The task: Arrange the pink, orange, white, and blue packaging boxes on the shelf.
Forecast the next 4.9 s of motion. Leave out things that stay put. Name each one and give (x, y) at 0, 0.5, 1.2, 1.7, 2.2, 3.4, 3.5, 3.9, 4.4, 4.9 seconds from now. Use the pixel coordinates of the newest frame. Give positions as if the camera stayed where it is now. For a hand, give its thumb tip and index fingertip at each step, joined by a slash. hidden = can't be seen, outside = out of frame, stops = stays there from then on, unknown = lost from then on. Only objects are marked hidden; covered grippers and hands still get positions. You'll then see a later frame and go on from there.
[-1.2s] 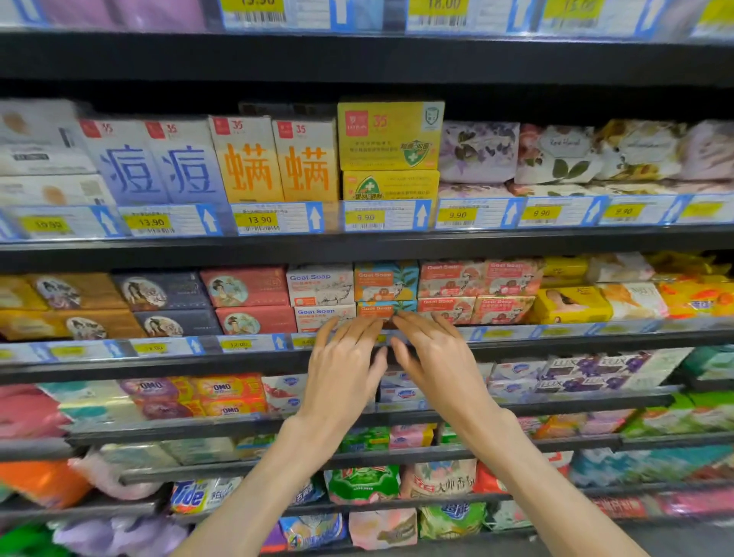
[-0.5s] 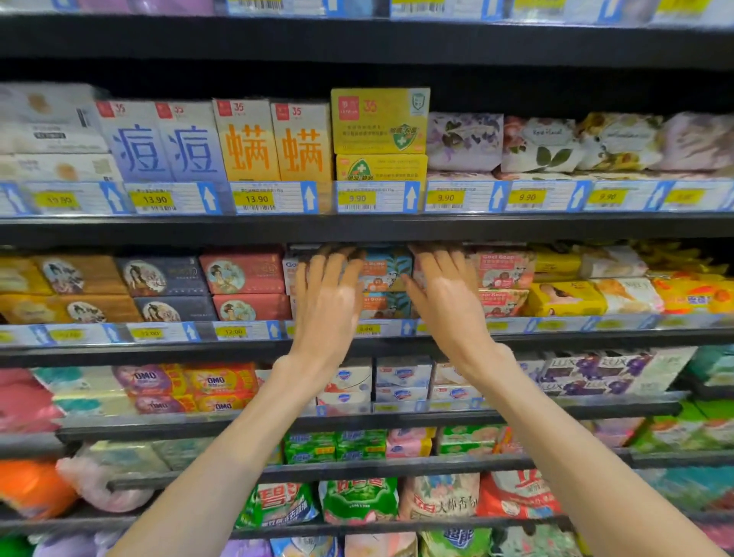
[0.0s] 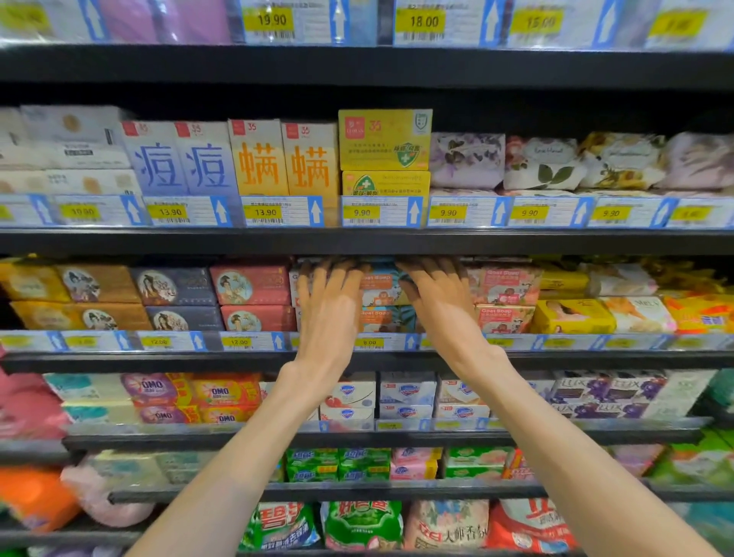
white Goat Soap box: (297, 285) (297, 285) (306, 279) (320, 285) stops
left hand: (345, 302)/(353, 279) (311, 306)/(319, 270) (285, 296)/(294, 271) (298, 344)/(309, 326) (287, 301)/(295, 275) (224, 342)/(236, 319) (227, 344)/(240, 321) (222, 342)/(235, 322) (208, 294)/(211, 269) (213, 290)/(214, 268)
right hand: (406, 285)/(408, 270) (407, 295)/(408, 269) (342, 288)/(344, 272) (326, 334)/(326, 326) (346, 293)/(347, 271) (248, 346)/(251, 328) (251, 347)/(255, 328) (250, 343)/(254, 326) (276, 287)/(285, 269) (282, 280)/(293, 273)

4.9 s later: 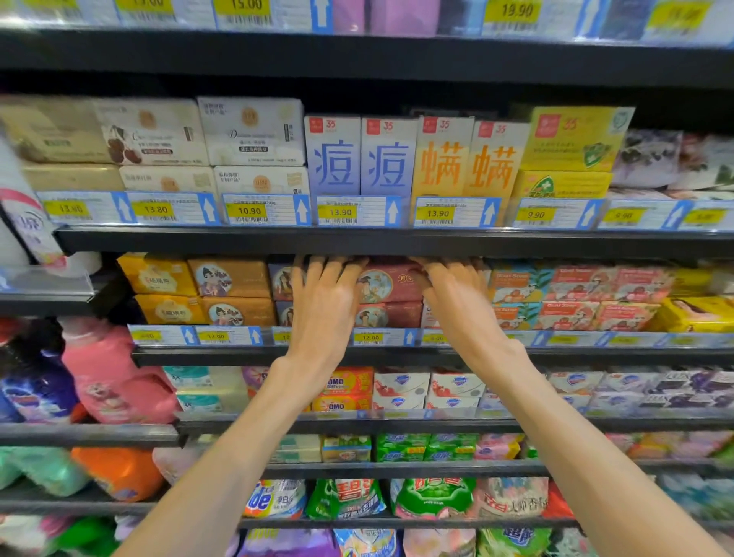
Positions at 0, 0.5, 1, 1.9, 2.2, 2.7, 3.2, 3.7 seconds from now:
dark blue soap box with portrait: (282, 280) (282, 280) (282, 280) (282, 280) (303, 282) stops
left hand: (350, 287)/(352, 266) (348, 287)/(352, 261) (308, 325)/(314, 303) (286, 342)/(297, 315) (265, 306)/(269, 278) (274, 281)/(276, 252) (276, 280)/(275, 255) (277, 289)/(279, 258)
right hand: (424, 279)/(430, 271) (422, 278)/(426, 268) (389, 310)/(386, 297) (321, 345)/(321, 318) (342, 303)/(345, 282) (341, 280)/(344, 259) (344, 279)/(345, 259) (337, 286)/(336, 257)

